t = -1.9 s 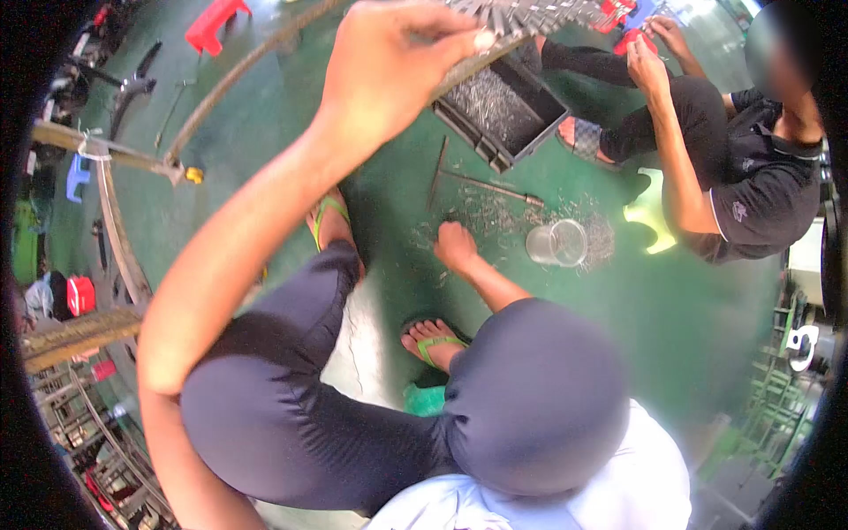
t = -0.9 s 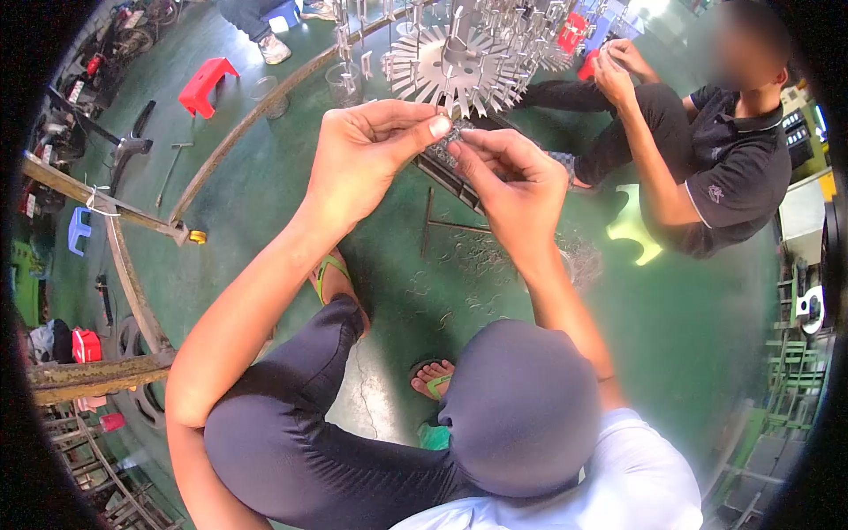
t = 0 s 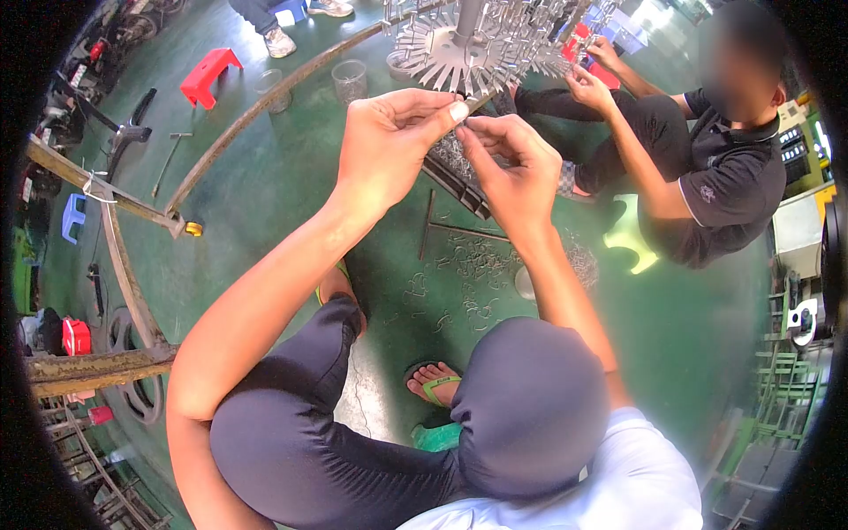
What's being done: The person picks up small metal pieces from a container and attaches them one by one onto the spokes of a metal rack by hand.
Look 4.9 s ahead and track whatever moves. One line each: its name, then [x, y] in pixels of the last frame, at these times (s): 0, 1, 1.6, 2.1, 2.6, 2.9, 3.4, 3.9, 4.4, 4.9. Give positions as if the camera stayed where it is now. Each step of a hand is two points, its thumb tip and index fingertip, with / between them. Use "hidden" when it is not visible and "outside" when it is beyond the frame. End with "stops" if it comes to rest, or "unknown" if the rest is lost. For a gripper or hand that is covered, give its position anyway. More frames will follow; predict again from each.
small metal wire hook: hidden hidden hidden hidden [485, 254] [481, 196] [460, 137] [468, 116] [471, 90] [465, 99]
left hand: [461, 112]/[457, 101] [478, 133]/[470, 115] [459, 131]/[457, 116] unknown
right hand: [465, 135]/[471, 123] [475, 151]/[481, 144] [463, 268]/[464, 263] unknown

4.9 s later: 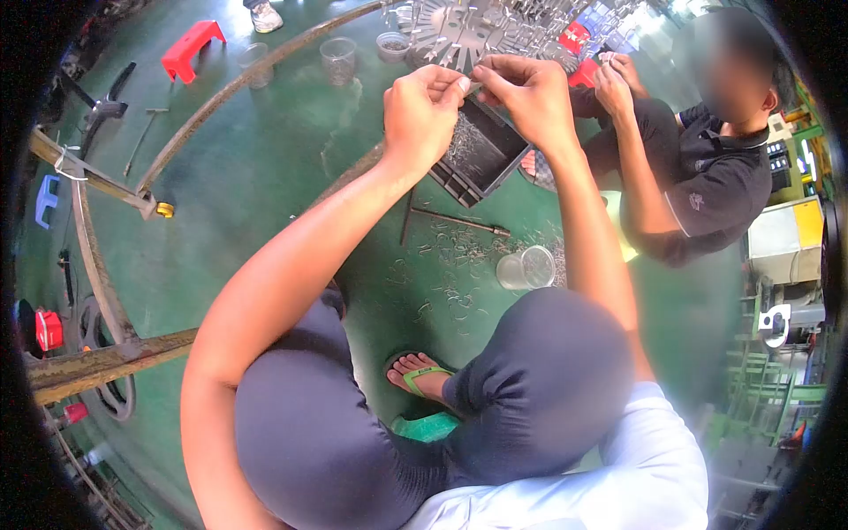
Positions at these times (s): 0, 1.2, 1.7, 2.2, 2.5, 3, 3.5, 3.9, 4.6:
small metal wire hook: hidden hidden hidden hidden hidden [475, 117] [482, 106] [476, 80] [473, 59]
left hand: [467, 81]/[461, 82] [510, 118]/[507, 100] unknown
right hand: [481, 70]/[480, 67] [488, 243]/[487, 242] unknown

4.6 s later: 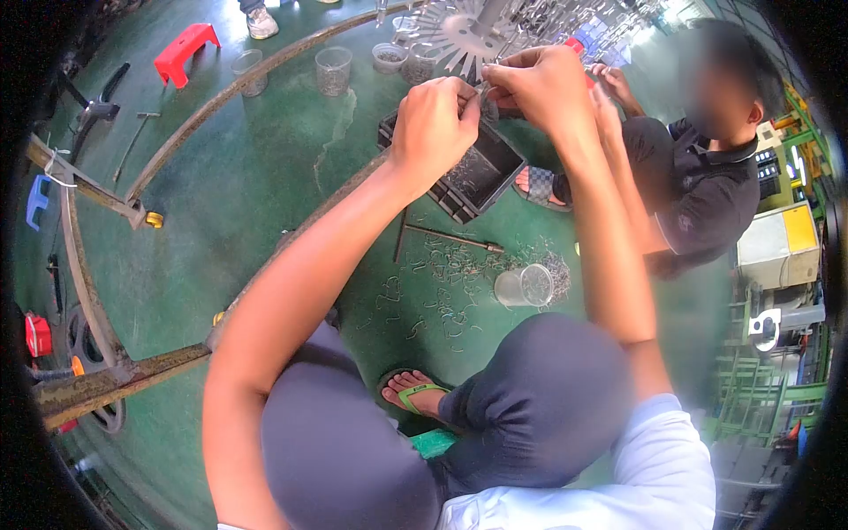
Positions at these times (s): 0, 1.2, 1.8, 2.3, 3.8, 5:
small metal wire hook: [481, 79] [529, 118] [521, 120] hidden hidden hidden
left hand: [478, 99]/[470, 98] [498, 104]/[498, 116] [497, 108]/[497, 117] [494, 109]/[499, 117] [490, 109]/[497, 115] [479, 104]/[490, 107]
right hand: [491, 70]/[494, 79] [538, 111]/[542, 119] [534, 114]/[535, 122] [592, 171]/[595, 174] [544, 127]/[544, 141] [516, 105]/[514, 107]

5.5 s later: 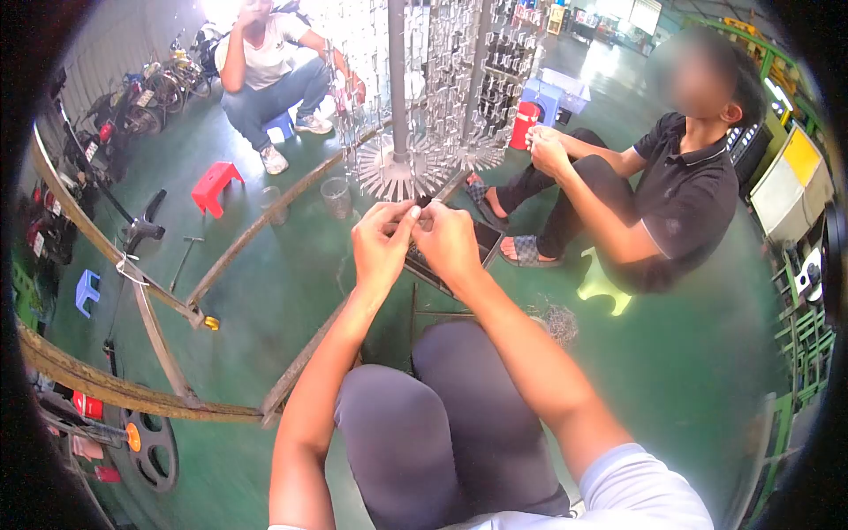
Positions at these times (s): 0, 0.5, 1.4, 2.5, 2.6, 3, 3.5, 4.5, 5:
small metal wire hook: hidden hidden hidden [399, 230] [399, 230] [396, 231] [405, 215] [410, 184] [422, 197]
left hand: [414, 211]/[411, 201] [396, 222]/[398, 213] [385, 220]/[384, 209] [394, 229]/[391, 217] [393, 229]/[391, 217] [392, 231]/[390, 220] [406, 227]/[405, 218] [388, 182]/[400, 186] [401, 193]/[410, 193]
right hand: [412, 217]/[423, 218] [417, 242]/[426, 242] [529, 367]/[534, 360] [409, 239]/[406, 231] [408, 239]/[405, 230] [405, 237]/[402, 227] [409, 216]/[414, 212] [410, 178]/[421, 176] [421, 190]/[430, 193]

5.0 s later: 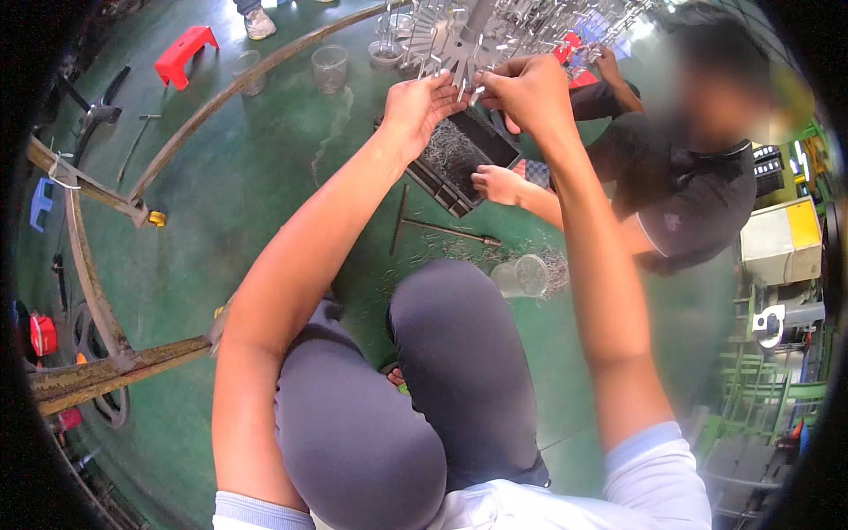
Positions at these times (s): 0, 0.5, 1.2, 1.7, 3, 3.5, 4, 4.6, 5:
left hand: [442, 73]/[451, 76] [444, 73]/[454, 76] [441, 74]/[453, 80] [433, 80]/[446, 85] [455, 111]/[452, 91] [452, 102]/[446, 85] [456, 107]/[448, 90] [452, 105]/[443, 88] [452, 109]/[448, 94]
right hand: [482, 76]/[488, 84] [482, 77]/[488, 87] [481, 79]/[484, 89] [494, 74]/[465, 80] [477, 266]/[479, 263] [463, 282]/[469, 278] [460, 269]/[465, 267] [449, 278]/[456, 277] [455, 273]/[462, 273]

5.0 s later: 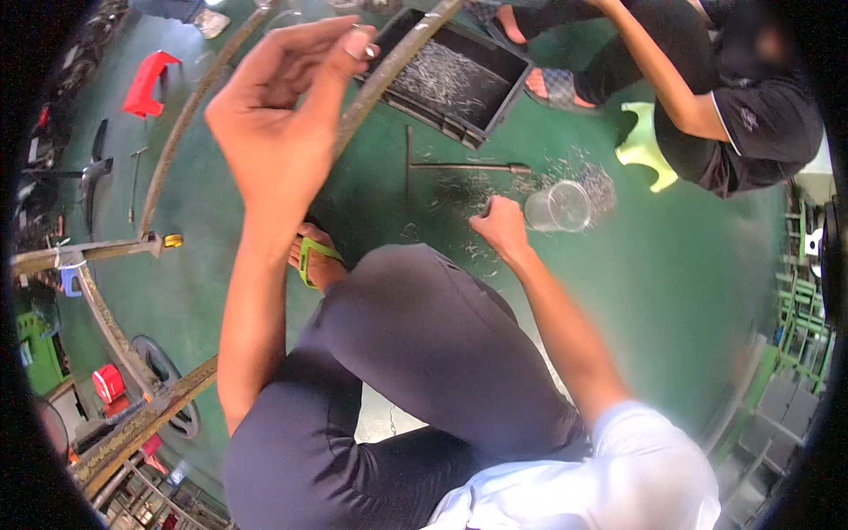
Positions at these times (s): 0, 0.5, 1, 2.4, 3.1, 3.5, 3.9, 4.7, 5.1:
small metal wire hook: hidden [405, 71] [379, 61] outside outside outside outside hidden hidden
left hand: [354, 40]/[348, 23] [373, 55]/[367, 34] [365, 60]/[351, 27] outside outside outside/[400, 4] outside/[397, 5] [338, 36]/[346, 51] [336, 29]/[326, 17]
right hand: [479, 216]/[488, 213] [413, 90]/[421, 68] [389, 79]/[394, 53] outside outside outside outside [347, 1]/outside [348, 28]/outside

